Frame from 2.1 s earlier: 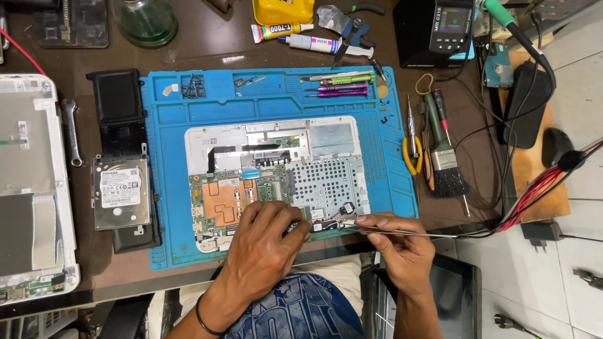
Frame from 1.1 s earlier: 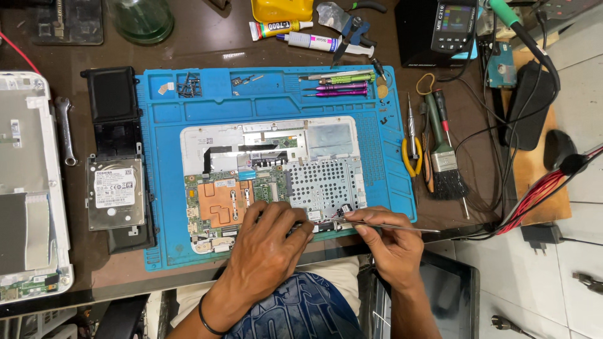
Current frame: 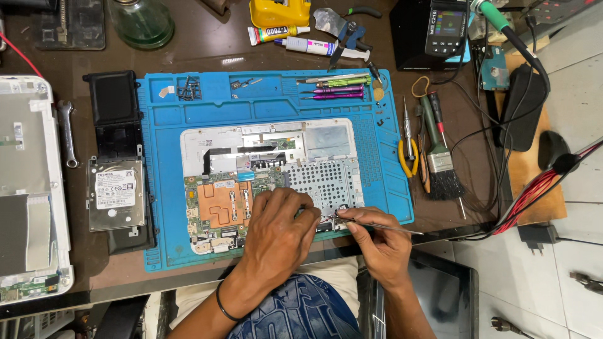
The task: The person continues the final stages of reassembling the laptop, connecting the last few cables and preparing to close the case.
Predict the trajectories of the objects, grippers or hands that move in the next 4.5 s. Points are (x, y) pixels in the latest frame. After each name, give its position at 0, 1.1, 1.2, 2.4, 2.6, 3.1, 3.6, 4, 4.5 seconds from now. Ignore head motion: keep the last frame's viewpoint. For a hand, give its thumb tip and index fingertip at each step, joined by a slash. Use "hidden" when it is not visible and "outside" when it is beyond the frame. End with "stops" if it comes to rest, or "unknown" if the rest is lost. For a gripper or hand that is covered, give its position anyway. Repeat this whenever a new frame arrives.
metal tweezers: (377, 226) (381, 226) (380, 228) (378, 226) (378, 226) (379, 226) (379, 226) (389, 221) (388, 219)
left hand: (316, 215)/(314, 215) (317, 217)/(311, 218) (317, 216)/(312, 217) (306, 227)/(306, 223) (307, 227)/(308, 222) (312, 228)/(312, 223) (314, 226)/(314, 221) (317, 222)/(312, 219) (322, 229)/(317, 225)
right hand: (350, 225)/(357, 220) (355, 227)/(364, 221) (352, 228)/(360, 223) (351, 225)/(358, 221) (351, 225)/(358, 221) (351, 225)/(359, 221) (352, 225)/(359, 222) (364, 224)/(373, 216) (363, 222)/(373, 215)

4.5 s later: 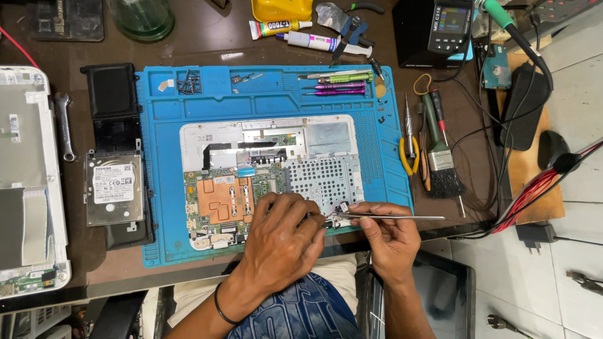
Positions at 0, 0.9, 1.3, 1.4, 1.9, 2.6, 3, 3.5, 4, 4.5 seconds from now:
metal tweezers: (389, 217) (382, 219) (388, 220) (386, 222) (379, 227) (374, 227) stops
left hand: (323, 226)/(318, 222) (318, 220)/(315, 223) (315, 218)/(313, 218) (315, 214)/(312, 216) (308, 218)/(310, 215) (310, 223)/(315, 217) (309, 222)/(314, 217) (308, 224)/(312, 219) (312, 227)/(315, 218) (309, 230)/(315, 217)
right hand: (364, 220)/(373, 213) (358, 222)/(367, 217) (362, 224)/(371, 218) (360, 225)/(369, 219) (352, 225)/(358, 221) (348, 224)/(354, 221) stops

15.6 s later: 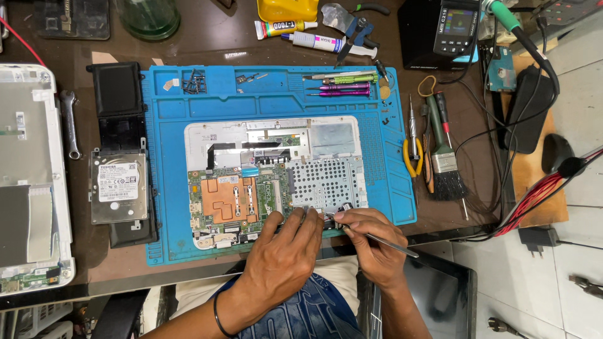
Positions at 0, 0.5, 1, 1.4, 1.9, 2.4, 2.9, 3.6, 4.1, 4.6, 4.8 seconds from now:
metal tweezers: (377, 237) (377, 237) (377, 237) (378, 238) (378, 238) (377, 236) (416, 233) (379, 169) (375, 174) stops
left hand: (312, 237)/(320, 215) (313, 237)/(321, 214) (319, 239)/(321, 213) (318, 240)/(320, 215) (315, 241)/(320, 213) (317, 240)/(321, 211) (311, 241)/(319, 214) (275, 232)/(280, 217) (230, 226)/(244, 221) (194, 225)/(207, 209) (192, 222)/(207, 206)
right hand: (347, 228)/(353, 229) (348, 228)/(353, 228) (348, 228)/(353, 227) (346, 229)/(354, 228) (347, 227)/(354, 228) (347, 228)/(354, 227) (383, 227)/(394, 219) (375, 186)/(383, 167) (403, 193)/(405, 181) (449, 209)/(447, 217) (438, 204)/(437, 226)

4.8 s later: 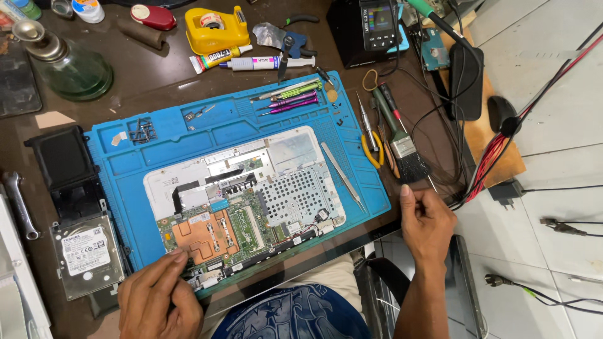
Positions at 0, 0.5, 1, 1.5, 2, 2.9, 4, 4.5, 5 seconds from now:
left hand: (172, 272)/(184, 252) (174, 273)/(183, 252) (173, 271)/(183, 252) (167, 264)/(175, 243) (159, 264)/(168, 244) (158, 271)/(166, 250) (298, 250)/(299, 240) (292, 248)/(297, 238) (292, 253)/(297, 244)
right hand: (406, 190)/(410, 210) (397, 186)/(398, 192) (387, 171)/(391, 156) (345, 191)/(343, 180) (351, 123)/(348, 116) (349, 102)/(350, 110) (308, 241)/(305, 238) (309, 243)/(305, 236) (309, 248)/(305, 243)

